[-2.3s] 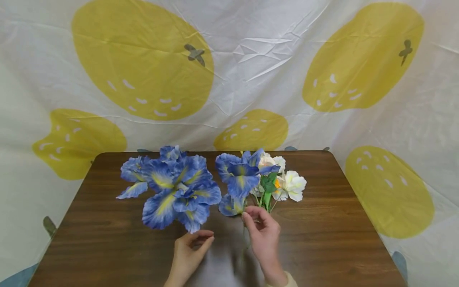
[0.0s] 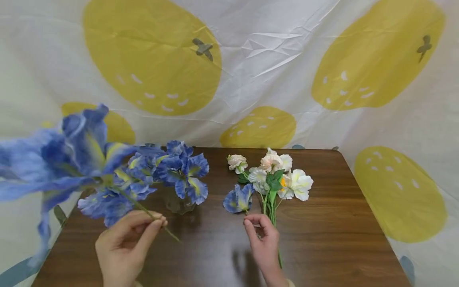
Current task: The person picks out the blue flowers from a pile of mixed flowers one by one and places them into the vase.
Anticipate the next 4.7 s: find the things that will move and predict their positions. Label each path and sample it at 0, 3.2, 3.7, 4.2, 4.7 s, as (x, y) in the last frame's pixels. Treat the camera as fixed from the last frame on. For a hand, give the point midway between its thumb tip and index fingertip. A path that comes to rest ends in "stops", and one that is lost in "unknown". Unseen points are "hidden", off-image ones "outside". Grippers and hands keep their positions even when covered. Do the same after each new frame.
blue artificial iris: (77, 162) (100, 188) (106, 193) stops
left hand: (164, 212) (170, 196) (178, 202) (201, 219) (207, 225)
right hand: (241, 214) (248, 213) (249, 212) (249, 207) (246, 209)

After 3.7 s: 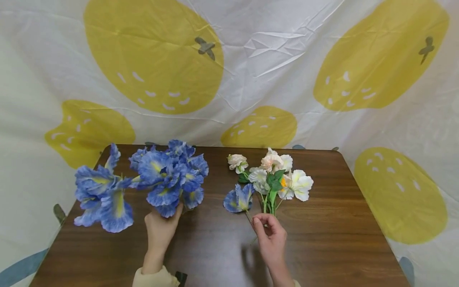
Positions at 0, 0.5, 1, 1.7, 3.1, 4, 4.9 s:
blue artificial iris: (239, 199) (239, 199) (239, 199) (237, 200) (254, 182) (245, 199) (243, 205)
left hand: (178, 202) (202, 219) (208, 225) (207, 225) (208, 226) (222, 229) (224, 226)
right hand: (250, 212) (250, 208) (246, 209) (244, 211) (248, 200) (234, 212) (233, 212)

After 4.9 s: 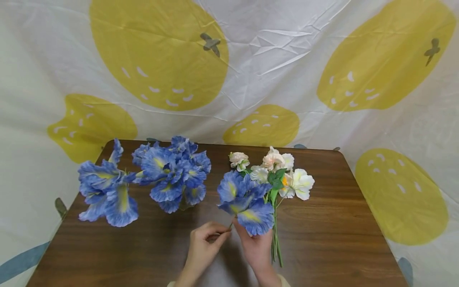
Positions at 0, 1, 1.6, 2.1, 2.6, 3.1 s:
blue artificial iris: (245, 203) (176, 162) (181, 158) (186, 155) (188, 165) hidden
left hand: (225, 223) (176, 176) (183, 169) (182, 170) (173, 183) unknown
right hand: (234, 210) (245, 213) stops

